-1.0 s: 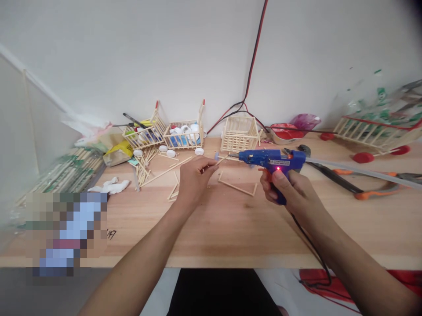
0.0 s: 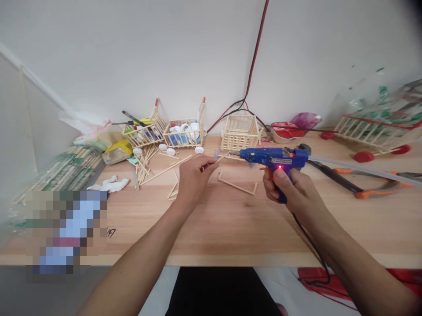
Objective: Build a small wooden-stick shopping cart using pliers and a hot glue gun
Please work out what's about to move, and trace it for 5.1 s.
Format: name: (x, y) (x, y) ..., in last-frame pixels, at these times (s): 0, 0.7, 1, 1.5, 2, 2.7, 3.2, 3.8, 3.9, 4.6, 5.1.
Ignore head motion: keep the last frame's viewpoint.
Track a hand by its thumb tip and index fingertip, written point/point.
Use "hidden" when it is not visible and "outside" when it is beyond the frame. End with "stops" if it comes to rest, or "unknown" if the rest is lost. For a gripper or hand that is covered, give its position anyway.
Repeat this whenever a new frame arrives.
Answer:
blue hot glue gun: (278, 159) (277, 159) (277, 158) (277, 159) (278, 158) (277, 158) (279, 158) (286, 162) (285, 162) stops
right hand: (273, 169)/(267, 180) (273, 169)/(269, 181) (271, 169)/(269, 181) (272, 169)/(271, 184) (271, 169)/(271, 183) (273, 170)/(270, 182) (275, 170)/(265, 178) (276, 178)/(265, 180) (274, 176)/(264, 178) (274, 171)/(266, 175) (276, 171)/(266, 176)

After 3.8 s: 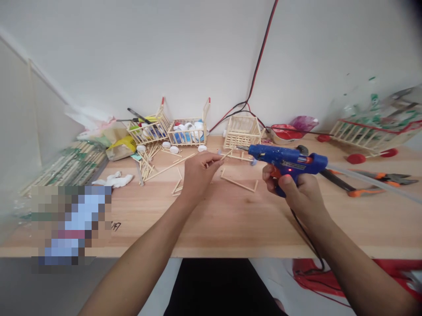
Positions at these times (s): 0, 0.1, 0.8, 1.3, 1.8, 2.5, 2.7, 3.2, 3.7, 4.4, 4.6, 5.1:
blue hot glue gun: (288, 160) (287, 159) (284, 156) (286, 157) (281, 159) (283, 157) (284, 157) (284, 156) (287, 156) (345, 156) (384, 169) (369, 178)
short wooden stick: (226, 155) (226, 155) (227, 155) (228, 155) (227, 156) (229, 157) (229, 157) (229, 156) (229, 157) (211, 142) (216, 144) (228, 158)
left hand: (223, 161)/(226, 160) (223, 162)/(226, 161) (223, 161)/(227, 160) (224, 162)/(227, 162) (224, 162)/(229, 162) (225, 163)/(230, 163) (225, 163)/(230, 162) (225, 163)/(230, 162) (225, 165)/(229, 164) (214, 146)/(216, 140) (219, 151)/(221, 145) (232, 161)/(231, 159)
right hand: (278, 174)/(267, 177) (277, 172)/(266, 174) (277, 168)/(268, 172) (279, 168)/(268, 173) (275, 170)/(267, 175) (277, 168)/(268, 172) (278, 168)/(268, 172) (278, 167)/(268, 171) (282, 168)/(270, 172) (340, 171)/(339, 154) (379, 182)/(380, 170) (370, 189)/(368, 174)

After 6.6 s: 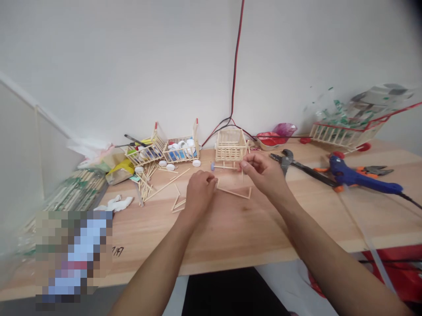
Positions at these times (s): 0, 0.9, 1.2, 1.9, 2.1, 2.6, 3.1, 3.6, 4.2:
short wooden stick: (243, 169) (231, 165) (225, 166) (225, 172) stops
U-shaped wooden stick frame: (233, 193) (225, 195) (224, 187) (225, 193) stops
left hand: (214, 179)/(215, 181) (215, 175)/(216, 176) (215, 169)/(215, 167) (216, 171)/(217, 168) stops
right hand: (240, 163)/(240, 165) (240, 166)/(239, 170) (236, 170)/(235, 173) (230, 175)/(229, 181) stops

